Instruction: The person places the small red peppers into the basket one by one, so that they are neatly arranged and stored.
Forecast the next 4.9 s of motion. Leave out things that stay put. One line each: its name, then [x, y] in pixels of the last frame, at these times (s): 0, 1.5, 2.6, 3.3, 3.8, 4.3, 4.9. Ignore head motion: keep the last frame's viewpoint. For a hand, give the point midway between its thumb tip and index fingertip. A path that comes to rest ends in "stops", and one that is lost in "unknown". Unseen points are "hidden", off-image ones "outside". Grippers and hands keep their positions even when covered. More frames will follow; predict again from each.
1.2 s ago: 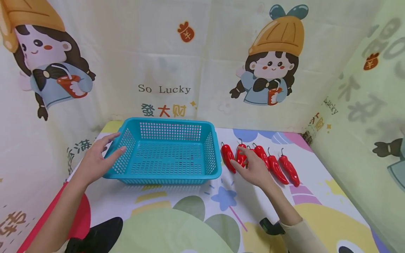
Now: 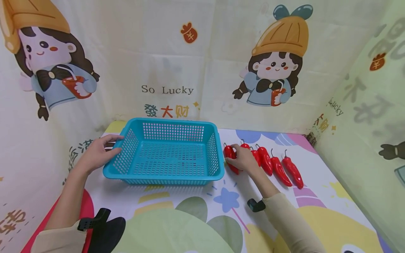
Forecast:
small red pepper: [230, 158] [228, 140] [208, 138] [192, 139] [180, 140] [171, 142] [158, 148]
right hand: [229, 155] [228, 135] [207, 133] [190, 133] [177, 134] [168, 136] [157, 143]

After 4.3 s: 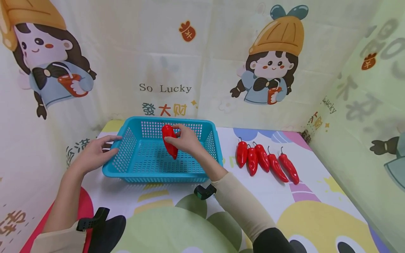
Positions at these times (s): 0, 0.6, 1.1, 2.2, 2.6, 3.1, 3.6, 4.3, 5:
small red pepper: [170, 141] [158, 147] [148, 150] [143, 159] stops
right hand: [167, 134] [156, 141] [146, 146] [146, 149] [148, 146] [156, 139] [170, 139] [187, 145] [209, 144]

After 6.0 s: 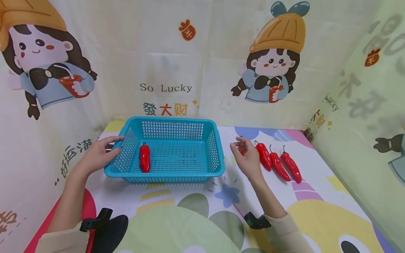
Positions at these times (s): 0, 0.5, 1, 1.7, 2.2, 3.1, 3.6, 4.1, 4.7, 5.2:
small red pepper: [242, 149] [242, 149] [242, 149] [241, 152] [238, 152] [239, 144] [234, 137] [228, 133] [216, 130] [201, 133]
right hand: [234, 143] [244, 146] [245, 147] [244, 147] [239, 147] [240, 139] [237, 130] [230, 126] [219, 123] [203, 126]

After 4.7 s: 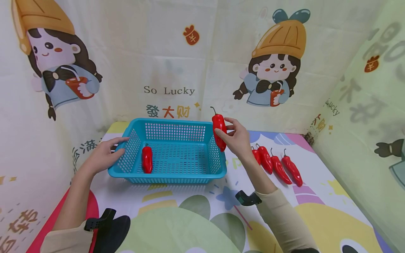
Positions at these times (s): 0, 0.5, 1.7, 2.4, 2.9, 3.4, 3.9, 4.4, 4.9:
small red pepper: [220, 131] [206, 134] [180, 141] [169, 146] [164, 147] [161, 151] [161, 155] [162, 162] [159, 161]
right hand: [221, 126] [206, 128] [178, 135] [168, 140] [161, 138] [158, 143] [159, 149] [161, 147] [161, 143]

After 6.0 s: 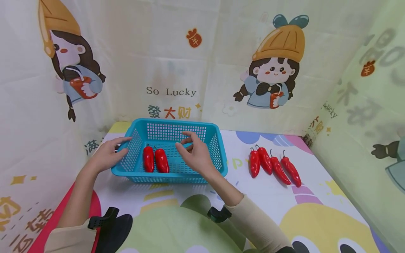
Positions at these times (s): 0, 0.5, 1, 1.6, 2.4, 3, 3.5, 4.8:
right hand: [178, 139] [188, 140] [203, 140] [220, 138] [239, 140] [248, 147] [252, 153] [253, 162]

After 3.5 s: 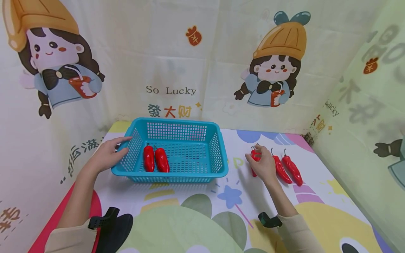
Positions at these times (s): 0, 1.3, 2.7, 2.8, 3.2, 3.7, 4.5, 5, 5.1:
small red pepper: [255, 161] [254, 162] [256, 158] [256, 158] [256, 154] [254, 148] [247, 141] [240, 138] [239, 137]
right hand: [252, 152] [253, 161] [257, 160] [257, 160] [256, 154] [255, 149] [248, 140] [242, 137] [240, 137]

